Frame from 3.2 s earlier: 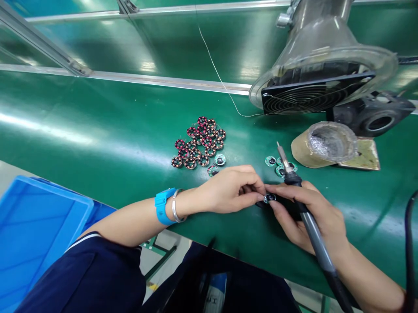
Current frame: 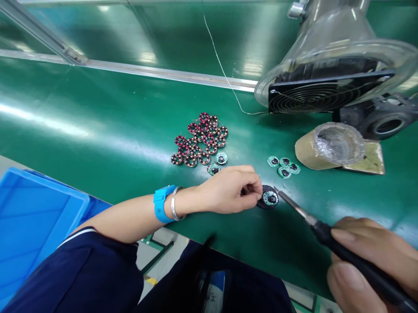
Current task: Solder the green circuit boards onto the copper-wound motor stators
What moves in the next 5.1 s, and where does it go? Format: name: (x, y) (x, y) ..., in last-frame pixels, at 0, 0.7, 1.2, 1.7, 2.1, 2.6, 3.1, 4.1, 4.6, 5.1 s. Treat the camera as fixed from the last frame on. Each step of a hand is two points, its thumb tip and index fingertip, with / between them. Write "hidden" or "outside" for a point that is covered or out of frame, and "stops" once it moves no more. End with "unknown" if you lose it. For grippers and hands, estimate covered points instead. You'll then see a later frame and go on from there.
soldering iron: (349, 255) (306, 227) (304, 231) (354, 250) (345, 247) (345, 248) (344, 248) hidden hidden (340, 222)
left hand: (256, 197)/(258, 200) (267, 204)/(262, 203) (257, 200)/(258, 201) (256, 200)/(257, 202) (256, 200)/(257, 202) (257, 200)/(257, 203) (258, 200)/(257, 202) (257, 201)/(257, 203) (257, 200)/(257, 203) (270, 212)/(268, 191)
right hand: (328, 253)/(330, 228) (279, 202)/(276, 198) (283, 210)/(274, 201) (337, 244)/(327, 229) (331, 239)/(319, 231) (327, 238)/(316, 230) (331, 238)/(320, 230) unknown

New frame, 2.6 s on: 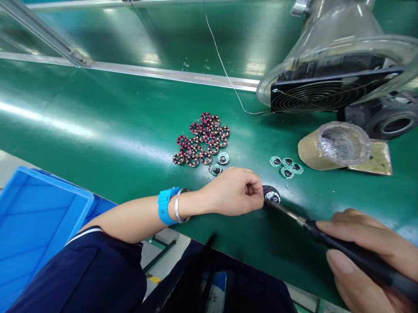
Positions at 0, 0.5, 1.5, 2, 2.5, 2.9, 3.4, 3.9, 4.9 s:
soldering iron: (349, 250) (349, 250) hidden hidden (344, 224) (316, 218) (310, 231) (356, 235) (341, 250)
left hand: (259, 201)/(259, 203) (260, 201)/(259, 203) (259, 201)/(259, 203) (259, 201)/(259, 203) (272, 212)/(271, 191) (261, 199)/(263, 194) (263, 200)/(263, 201) (259, 199)/(260, 202) (258, 198)/(258, 202)

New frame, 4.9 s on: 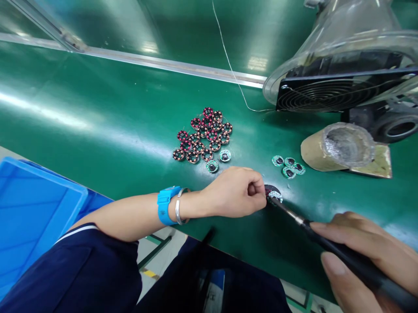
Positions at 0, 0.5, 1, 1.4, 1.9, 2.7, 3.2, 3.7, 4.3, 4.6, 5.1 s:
soldering iron: (346, 253) (352, 256) (372, 235) (315, 223) (312, 222) (311, 223) (314, 223) (327, 233) (348, 249) (357, 252) (357, 250)
left hand: (260, 197)/(260, 201) (259, 197)/(259, 201) (259, 197)/(259, 200) (264, 199)/(269, 192) (268, 195)/(264, 195) (258, 196)/(265, 194) (260, 195)/(263, 196) stops
right hand: (322, 244)/(312, 231) (330, 249)/(320, 236) (333, 221)/(338, 200) (277, 205)/(286, 191) (279, 206)/(286, 191) (280, 204)/(284, 191) (290, 204)/(287, 190) unknown

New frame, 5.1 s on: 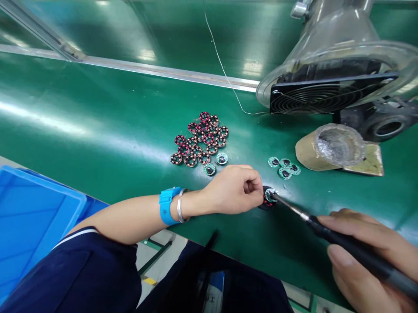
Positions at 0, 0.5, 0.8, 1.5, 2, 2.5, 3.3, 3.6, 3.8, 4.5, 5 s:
soldering iron: (349, 247) (412, 225) (308, 221) (323, 222) (322, 224) (307, 217) (312, 222) (310, 225) (311, 227) (337, 238) (311, 228)
round green circuit board: (270, 195) (272, 195) (271, 195) (283, 202) (280, 203) (273, 199) (270, 202) (231, 181) (218, 171) stops
copper-wound motor stator: (268, 201) (269, 202) (266, 201) (269, 199) hidden hidden (269, 204) (230, 183) (218, 173) stops
copper-wound motor stator: hidden hidden hidden hidden hidden hidden hidden hidden hidden (250, 169) (268, 202)
left hand: (258, 193)/(258, 197) (257, 194)/(260, 198) (254, 197)/(260, 199) (265, 206)/(273, 196) (269, 202)/(271, 202) (264, 202)/(271, 206) (269, 208)/(264, 207) (228, 188)/(229, 187) (216, 181)/(218, 176) (258, 184)/(247, 169) (260, 200)/(267, 205)
right hand: (336, 238)/(324, 223) (351, 198)/(383, 171) (275, 205)/(273, 191) (285, 207)/(289, 193) (282, 210)/(290, 198) (275, 205)/(279, 192) (278, 215)/(280, 195) (281, 217)/(281, 200) (283, 217)/(281, 200) (299, 214)/(303, 202) (284, 210)/(287, 196)

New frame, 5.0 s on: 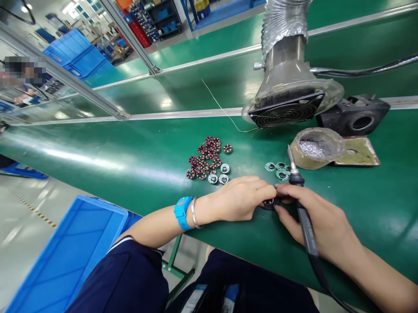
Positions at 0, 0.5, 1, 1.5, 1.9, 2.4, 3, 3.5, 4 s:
soldering iron: (304, 215) (297, 210) (291, 210) (295, 213) (294, 213) (297, 212) (334, 212) (310, 221) (317, 211)
round green circuit board: (270, 167) (270, 167) (270, 167) (270, 167) (270, 167) (270, 167) (272, 178) (273, 189) (280, 195)
left hand: (260, 199)/(268, 203) (254, 189)/(264, 199) (271, 200)/(256, 202) (271, 199)/(250, 201) (258, 185)/(245, 195) (257, 211)/(247, 215) (262, 173)/(261, 172) (270, 188)/(271, 156) (256, 206)/(274, 178)
right hand: (281, 204)/(278, 189) (272, 206)/(272, 189) (271, 201)/(266, 189) (271, 203)/(270, 192) (272, 202)/(270, 192) (275, 204)/(273, 191) (297, 192)/(304, 186) (278, 200)/(277, 196) (280, 201)/(288, 187)

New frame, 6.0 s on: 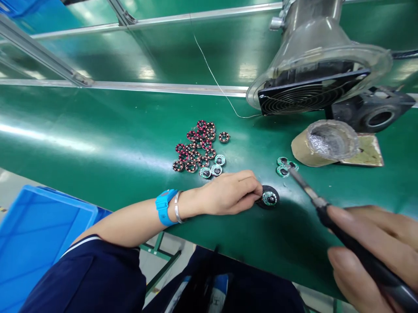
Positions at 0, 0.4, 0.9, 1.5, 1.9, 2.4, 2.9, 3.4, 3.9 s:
soldering iron: (356, 246) (336, 260) (331, 254) (331, 254) (329, 253) (342, 254) (338, 254) (331, 254) (340, 254)
right hand: (330, 240)/(329, 211) (321, 242)/(307, 237) (314, 240)/(303, 232) (315, 239)/(303, 233) (317, 240)/(304, 233) (324, 246)/(312, 232) (321, 243)/(307, 234) (316, 240)/(304, 231) (317, 244)/(306, 232)

